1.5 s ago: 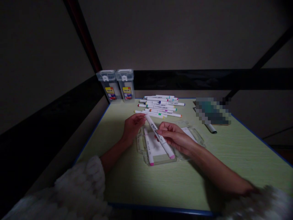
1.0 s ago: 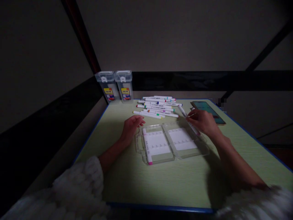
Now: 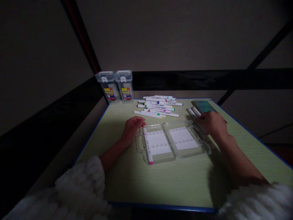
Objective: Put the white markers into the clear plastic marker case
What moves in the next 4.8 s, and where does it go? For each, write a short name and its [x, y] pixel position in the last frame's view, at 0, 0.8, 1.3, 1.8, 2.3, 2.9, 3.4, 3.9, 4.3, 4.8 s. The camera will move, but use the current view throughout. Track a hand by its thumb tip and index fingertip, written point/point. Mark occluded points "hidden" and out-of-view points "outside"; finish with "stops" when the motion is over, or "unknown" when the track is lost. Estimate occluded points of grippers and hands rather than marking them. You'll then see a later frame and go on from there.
white marker with pink ends: [199, 115] [197, 116] [201, 121] stops
left hand: [144, 120]/[146, 122] [144, 120]/[145, 122] [145, 121]/[144, 122] [144, 122]/[144, 122] [137, 120]/[138, 117] [134, 122]/[133, 114] [135, 121]/[135, 115] [136, 120]/[133, 117] [133, 121]/[133, 118] [137, 121]/[137, 117]
right hand: [197, 119]/[199, 120] [198, 115]/[200, 117] [167, 126]/[165, 120] [160, 130]/[158, 121] [160, 130]/[159, 123] [160, 129]/[159, 126] [161, 128]/[158, 122] [163, 128]/[157, 120] [164, 127]/[158, 119] [171, 120]/[167, 120]

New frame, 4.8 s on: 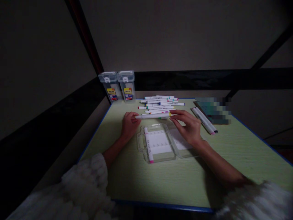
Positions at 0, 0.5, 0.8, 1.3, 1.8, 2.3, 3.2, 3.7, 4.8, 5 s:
white marker with yellow ends: [154, 116] [152, 121] [149, 126] [151, 135] [151, 139] stops
left hand: [139, 121]/[139, 117] [138, 120]/[138, 116] [139, 121]/[140, 116] [145, 124]/[148, 119] [147, 125]/[150, 121] [149, 126]/[150, 123] [149, 125]/[149, 123] [150, 125]/[149, 123] [151, 124]/[151, 124] [151, 125]/[151, 124]
right hand: [173, 119]/[169, 119] [168, 131]/[163, 129] [164, 141]/[158, 141] [155, 155]/[154, 155] [153, 163]/[154, 159] [154, 165]/[155, 161] [153, 164]/[154, 162] [153, 165]/[156, 162] [151, 164]/[156, 162] [151, 166]/[156, 162]

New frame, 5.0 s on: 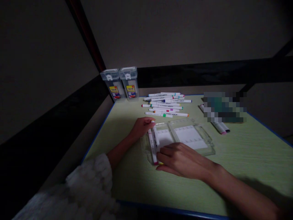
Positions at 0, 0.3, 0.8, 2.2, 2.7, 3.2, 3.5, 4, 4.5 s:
white marker with yellow ends: [157, 142] [156, 142] [157, 143] [157, 141] [157, 137] [158, 122] [165, 118] [183, 114] [182, 118]
left hand: [155, 124]/[156, 122] [156, 125]/[154, 123] [155, 123]/[153, 124] [153, 120]/[152, 120] [151, 117]/[150, 116] [146, 113]/[147, 112] [146, 114]/[147, 111] [156, 122]/[154, 121] [164, 135]/[161, 131]
right hand: [157, 168]/[162, 163] [159, 168]/[161, 163] [162, 167]/[159, 163] [160, 164]/[160, 159] [164, 158]/[159, 149] [175, 137]/[165, 128] [185, 127]/[174, 120] [189, 111]/[186, 115] [172, 123]/[169, 125]

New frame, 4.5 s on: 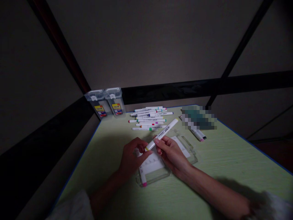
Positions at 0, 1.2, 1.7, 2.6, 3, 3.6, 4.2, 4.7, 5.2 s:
white marker with yellow ends: [162, 134] [168, 117] [176, 121] [184, 125] [184, 125] [186, 130] stops
left hand: [150, 152]/[147, 147] [137, 143]/[138, 142] [136, 141]/[137, 143] [135, 140]/[136, 142] [134, 140]/[135, 142] [135, 140]/[135, 141] [137, 136]/[133, 128] [135, 135]/[133, 130] [134, 136]/[133, 131]
right hand: [154, 140]/[154, 141] [170, 130]/[172, 129] [184, 130]/[184, 132] [189, 134]/[192, 133] [190, 133]/[194, 132] [165, 137]/[164, 132] [155, 145]/[157, 131] [155, 145]/[157, 130] [156, 143]/[156, 131]

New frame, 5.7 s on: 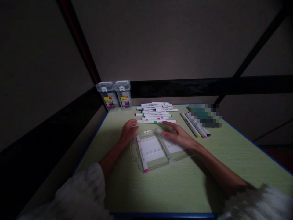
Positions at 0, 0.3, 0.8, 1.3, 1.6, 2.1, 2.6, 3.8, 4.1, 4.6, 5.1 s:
white marker with green band: [150, 122] [150, 120] [150, 120] [156, 122] [156, 121] [156, 122] [150, 132] [145, 143] [145, 146] stops
left hand: [138, 126]/[138, 122] [138, 124]/[137, 120] [138, 124]/[138, 121] [148, 132]/[146, 129] [150, 135]/[148, 130] [153, 143]/[149, 135] [148, 128]/[146, 123] [144, 129]/[142, 128] [143, 131]/[141, 131] [143, 132]/[142, 133] [143, 133]/[142, 133]
right hand: [162, 132]/[161, 122] [163, 131]/[162, 121] [165, 127]/[163, 119] [168, 124]/[166, 116] [164, 129]/[161, 120] [158, 141]/[151, 131] [155, 149]/[152, 144] [150, 166]/[145, 160] [149, 168]/[145, 161] [149, 168]/[145, 162] [151, 174]/[143, 157]

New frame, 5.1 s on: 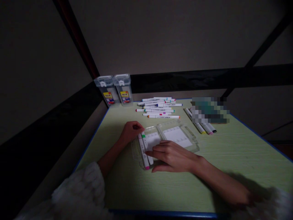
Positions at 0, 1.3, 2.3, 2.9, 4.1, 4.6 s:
clear plastic marker case: [165, 142] [165, 142] [165, 142] [170, 144] [173, 143] [173, 143]
left hand: [144, 130]/[143, 130] [144, 131]/[143, 131] [144, 131]/[143, 131] [147, 130]/[149, 129] [142, 130]/[143, 130] [142, 131]/[143, 131]
right hand: [153, 173]/[145, 154] [153, 171]/[146, 156] [155, 163]/[150, 147] [166, 130]/[164, 124] [168, 127]/[170, 121] [167, 126]/[170, 121]

